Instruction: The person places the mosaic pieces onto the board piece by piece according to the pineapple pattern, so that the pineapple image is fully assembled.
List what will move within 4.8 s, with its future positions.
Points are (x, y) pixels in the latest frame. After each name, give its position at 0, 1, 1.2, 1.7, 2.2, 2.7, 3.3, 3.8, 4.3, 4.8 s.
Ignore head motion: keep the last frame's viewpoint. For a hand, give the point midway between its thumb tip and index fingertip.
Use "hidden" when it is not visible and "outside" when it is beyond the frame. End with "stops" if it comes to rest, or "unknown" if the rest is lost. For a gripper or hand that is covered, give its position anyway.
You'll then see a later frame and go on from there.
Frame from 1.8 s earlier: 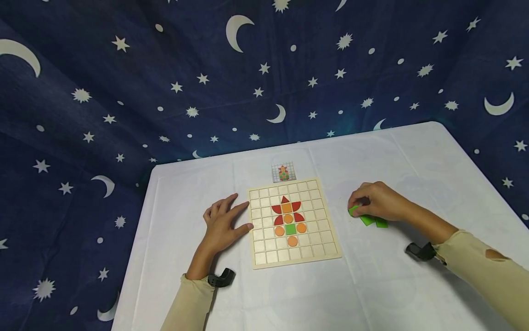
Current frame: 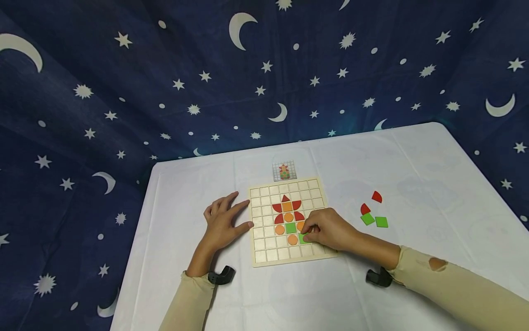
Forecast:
green square tile: (368, 219) (367, 218) (367, 218) (364, 217) (348, 218) (304, 233) (283, 242) stops
right hand: (304, 240) (360, 222) (367, 223) (363, 222) (347, 225) (305, 234) (284, 242) (283, 242) (285, 244) (299, 229)

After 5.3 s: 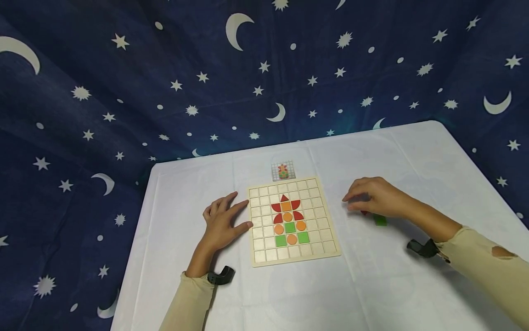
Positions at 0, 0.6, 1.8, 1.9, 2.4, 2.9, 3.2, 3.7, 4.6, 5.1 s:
green square tile: (380, 221) (380, 221) (354, 212) (346, 213) (317, 229) (296, 246) (294, 251) stops
right hand: (348, 207) (377, 215) (355, 212) (347, 214) (318, 230) (298, 247) (297, 251) (296, 252) (314, 229) (360, 208)

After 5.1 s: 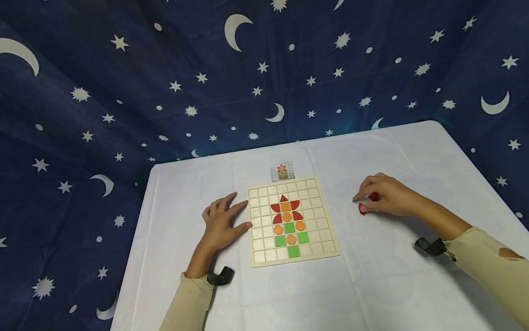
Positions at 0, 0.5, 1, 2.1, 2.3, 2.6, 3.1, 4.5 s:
red quarter-circle tile: (362, 209) (364, 208) (359, 208) (306, 246) stops
right hand: (359, 208) (367, 211) (358, 214) (308, 248) (307, 251) (307, 251) (310, 250) (370, 197)

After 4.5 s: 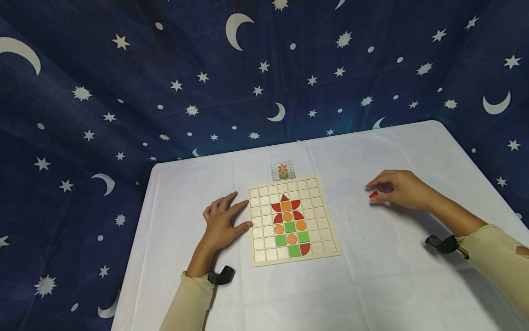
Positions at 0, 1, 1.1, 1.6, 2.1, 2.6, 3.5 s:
red quarter-circle tile: (374, 196) (362, 201) (352, 205) (305, 225) (285, 245) (282, 253) hidden
right hand: (371, 197) (361, 208) (351, 212) (307, 227) (288, 246) (284, 253) unknown

